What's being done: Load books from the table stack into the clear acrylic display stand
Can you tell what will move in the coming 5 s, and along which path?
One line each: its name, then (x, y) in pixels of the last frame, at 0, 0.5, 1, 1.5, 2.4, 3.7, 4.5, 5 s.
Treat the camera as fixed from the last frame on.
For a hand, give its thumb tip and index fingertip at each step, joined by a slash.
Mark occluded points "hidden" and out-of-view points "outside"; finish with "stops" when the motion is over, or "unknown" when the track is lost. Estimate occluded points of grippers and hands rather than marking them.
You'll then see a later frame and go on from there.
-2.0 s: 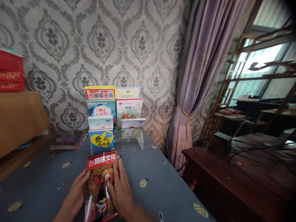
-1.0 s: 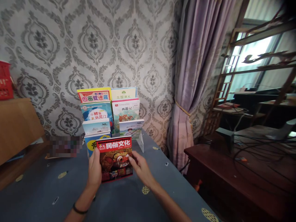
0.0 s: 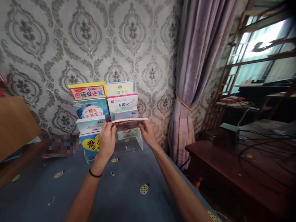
left hand: (114, 125)/(116, 128) (115, 123)/(115, 119) (115, 130)/(117, 127) (116, 129)/(117, 127) (116, 130)/(114, 124) (119, 130)/(115, 119) stops
right hand: (138, 123)/(135, 120) (140, 126)/(137, 119) (138, 129)/(136, 122) (136, 130)/(136, 121) (136, 125)/(135, 116) (127, 118)/(123, 112) (128, 118)/(123, 113) (121, 118)/(117, 114)

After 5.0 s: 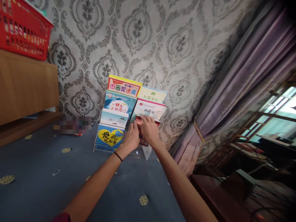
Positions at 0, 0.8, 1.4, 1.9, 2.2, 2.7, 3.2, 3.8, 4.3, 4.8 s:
left hand: (135, 134)/(136, 120) (123, 181)/(131, 169) (136, 138)/(133, 126) (137, 134)/(133, 121) (138, 133)/(134, 120) (137, 132)/(134, 119) (137, 133)/(133, 120) (137, 134)/(133, 121) (138, 135)/(133, 122) (139, 137)/(133, 123)
right hand: (142, 122)/(139, 116) (142, 123)/(139, 116) (147, 129)/(145, 118) (151, 133)/(157, 126) (151, 133)/(153, 128) (152, 133)/(152, 129) (151, 136)/(153, 130) (150, 138)/(152, 131) stops

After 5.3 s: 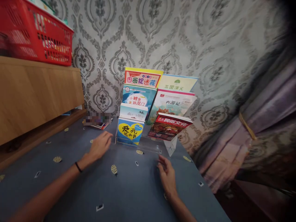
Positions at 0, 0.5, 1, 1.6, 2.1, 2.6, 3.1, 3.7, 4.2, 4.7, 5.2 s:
black and orange lion book: (98, 119) (97, 119) (97, 120) (99, 121) (97, 123) (90, 147) (102, 172) (107, 181) (104, 178) stops
left hand: (110, 138)/(113, 136) (100, 126)/(100, 122) (98, 125)/(101, 124) (95, 130)/(99, 123) (92, 131)/(97, 127) (95, 159)/(100, 151) (97, 157)/(99, 153) (97, 167)/(102, 161) (94, 154)/(98, 153) stops
right hand: (159, 162)/(158, 156) (126, 168)/(121, 166) (127, 168)/(122, 169) (126, 169)/(121, 170) (126, 170)/(121, 171) (125, 170)/(120, 171) (126, 168)/(123, 163) (125, 172)/(122, 168) (114, 178)/(110, 173) (74, 210)/(73, 191) (77, 203)/(74, 187)

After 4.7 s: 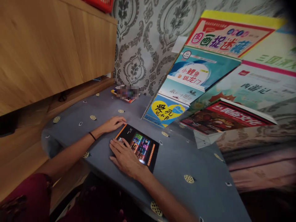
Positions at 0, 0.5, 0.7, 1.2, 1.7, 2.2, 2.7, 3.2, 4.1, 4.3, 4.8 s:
left hand: (124, 123)/(126, 123) (123, 124)/(126, 123) (124, 124)/(126, 123) (124, 123)/(127, 124) (124, 123)/(127, 123) (125, 122)/(127, 121) (125, 125)/(128, 123) (126, 125)/(127, 124) (127, 126)/(127, 124) (126, 128)/(128, 125) (139, 146)/(141, 138)
right hand: (109, 158)/(107, 145) (112, 155)/(109, 143) (113, 151)/(110, 141) (115, 146)/(113, 137) (117, 140)/(116, 132) (117, 138)/(119, 129) (117, 138)/(121, 127) (125, 139)/(129, 128) (149, 151)/(151, 141) (151, 150)/(153, 141) (156, 149)/(155, 141)

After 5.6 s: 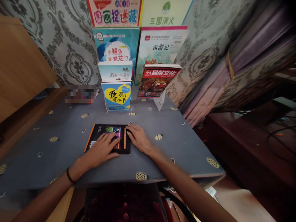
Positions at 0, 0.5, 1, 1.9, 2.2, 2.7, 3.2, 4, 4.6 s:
black and orange lion book: (109, 138) (107, 135) (111, 128) (119, 138) stops
left hand: (120, 155)/(122, 139) (115, 145)/(115, 144) (100, 120)/(99, 129) (101, 125)/(106, 125) (101, 126)/(107, 123) (102, 125)/(107, 123) (115, 124)/(118, 123) (127, 127)/(132, 125) (132, 150)/(137, 147)
right hand: (128, 132)/(124, 128) (128, 130)/(123, 131) (128, 129)/(125, 122) (127, 124)/(127, 127) (106, 133)/(101, 127) (124, 124)/(121, 121) (128, 118)/(123, 115) (127, 116)/(123, 114) (126, 117)/(122, 116)

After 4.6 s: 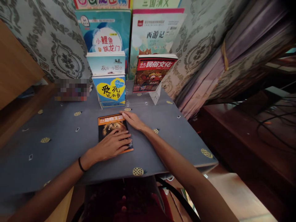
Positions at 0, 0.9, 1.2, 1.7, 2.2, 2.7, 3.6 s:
black and orange lion book: (115, 134) (115, 135) (114, 135) (113, 137) (113, 134) (114, 132) (119, 115)
left hand: (128, 147)/(134, 143) (121, 168)/(128, 158) (116, 166)/(124, 157) (104, 139)/(104, 130) (101, 130)/(101, 126) (100, 127)/(101, 122) (107, 119)/(106, 115)
right hand: (121, 113)/(117, 113) (120, 118)/(117, 115) (115, 127)/(112, 121) (108, 145)/(107, 132) (111, 142)/(109, 131) (126, 119)/(125, 112) (135, 114)/(130, 113)

